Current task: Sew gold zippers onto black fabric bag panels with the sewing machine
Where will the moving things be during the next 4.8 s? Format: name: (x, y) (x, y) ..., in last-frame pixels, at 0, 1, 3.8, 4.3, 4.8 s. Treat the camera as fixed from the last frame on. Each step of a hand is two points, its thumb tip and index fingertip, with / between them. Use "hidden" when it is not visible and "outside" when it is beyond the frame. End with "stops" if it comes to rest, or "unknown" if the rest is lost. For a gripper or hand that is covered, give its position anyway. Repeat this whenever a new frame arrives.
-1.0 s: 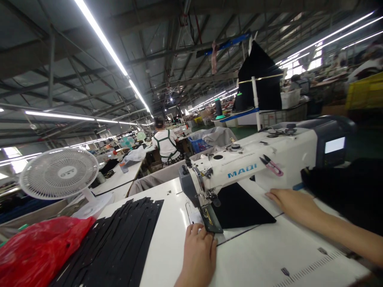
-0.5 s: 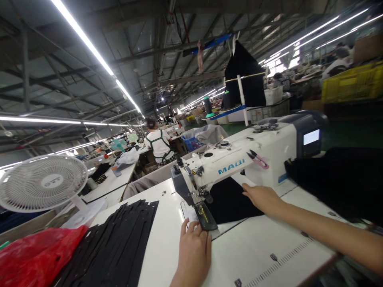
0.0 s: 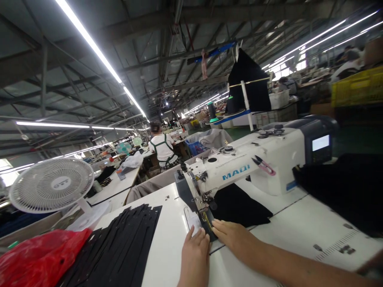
black fabric panel with gold zipper: (232, 207) (230, 203) (245, 236) (251, 235) (257, 245)
left hand: (204, 241)/(214, 239) (205, 224)/(209, 226) (217, 264)/(225, 254) (242, 257)/(245, 244) (203, 234)/(206, 228)
right hand: (221, 235)/(210, 232) (209, 227)/(206, 221) unknown

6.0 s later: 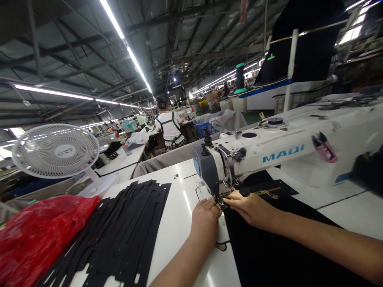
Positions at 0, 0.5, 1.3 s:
black fabric panel with gold zipper: (278, 243) (285, 246) outside
left hand: (220, 209)/(223, 212) (219, 212)/(225, 214) outside
right hand: (233, 205)/(223, 207) (234, 207)/(223, 206) outside

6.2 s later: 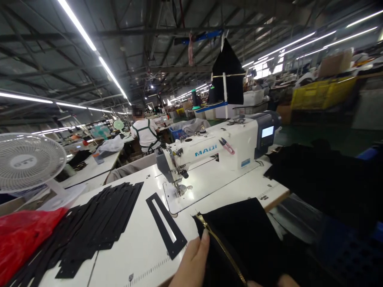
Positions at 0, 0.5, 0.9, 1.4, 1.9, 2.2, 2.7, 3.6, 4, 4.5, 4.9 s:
black fabric panel with gold zipper: (242, 243) (313, 255) (273, 238) (288, 227) (222, 210) (221, 209) (226, 206) (228, 207) (227, 212) (226, 214) (218, 206)
black slotted zipper facing strip: (166, 225) (166, 225) (166, 225) (166, 225) (166, 225) (166, 225) (166, 225) (166, 225) (166, 225) (165, 209) (167, 219)
left hand: (206, 234)/(212, 246) (267, 235)/(276, 234) (230, 210)/(238, 214) (235, 228)/(227, 238) (198, 242)/(195, 215) (202, 240)/(196, 201) (202, 235)/(189, 191) (208, 235)/(189, 192) (209, 237)/(190, 192) (189, 262)/(200, 246) unknown

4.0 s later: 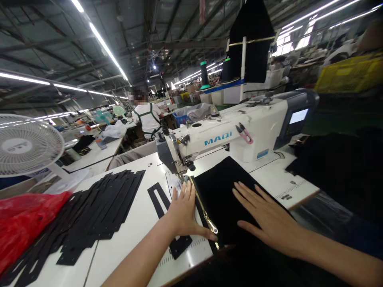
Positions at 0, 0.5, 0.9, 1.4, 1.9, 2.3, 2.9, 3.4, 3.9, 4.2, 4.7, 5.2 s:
black fabric panel with gold zipper: (239, 211) (237, 213) (228, 202) (234, 212) (233, 216) (232, 214) (229, 206) (225, 196) (226, 198) (224, 194) (220, 187) (220, 186)
black slotted zipper facing strip: (168, 218) (167, 217) (170, 223) (172, 229) (201, 226) (201, 221) (197, 218) (191, 205) (190, 205) (193, 203) (192, 198) (191, 198)
left hand: (217, 239)/(195, 184) (193, 264)/(206, 249) unknown
right hand: (237, 224)/(229, 192) (218, 202)/(212, 191) (198, 193)/(190, 181) (200, 195)/(192, 187) (198, 205)/(189, 196) (198, 206)/(188, 194) (200, 201)/(189, 189) (198, 204)/(187, 188) (199, 200)/(192, 185) (196, 198)/(187, 185) (195, 196)/(184, 185) (194, 195)/(183, 184)

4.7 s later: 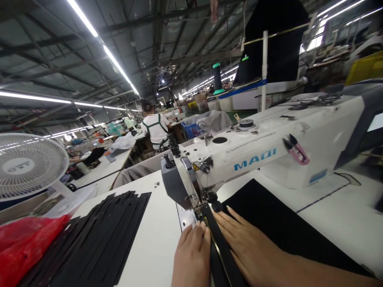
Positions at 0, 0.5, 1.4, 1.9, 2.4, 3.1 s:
black fabric panel with gold zipper: (266, 239) (268, 239) (264, 243) (264, 231) (264, 232) (266, 238)
black slotted zipper facing strip: (218, 251) (217, 251) (219, 253) (215, 239) (217, 241) (218, 251)
right hand: (223, 249)/(204, 227) (221, 247)/(202, 224) (220, 246)/(203, 220) (216, 243)/(203, 214) (219, 243)/(208, 213) (219, 246)/(201, 225)

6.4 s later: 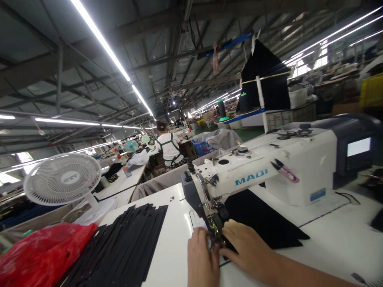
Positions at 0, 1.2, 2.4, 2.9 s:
black fabric panel with gold zipper: (251, 219) (249, 220) (246, 214) (244, 212)
left hand: (209, 246)/(214, 241) (224, 268)/(230, 265) (212, 244)/(220, 243) (212, 234)/(216, 236)
right hand: (224, 245)/(223, 245) (214, 210)/(218, 217) (230, 238)/(218, 235) (221, 242)/(215, 231)

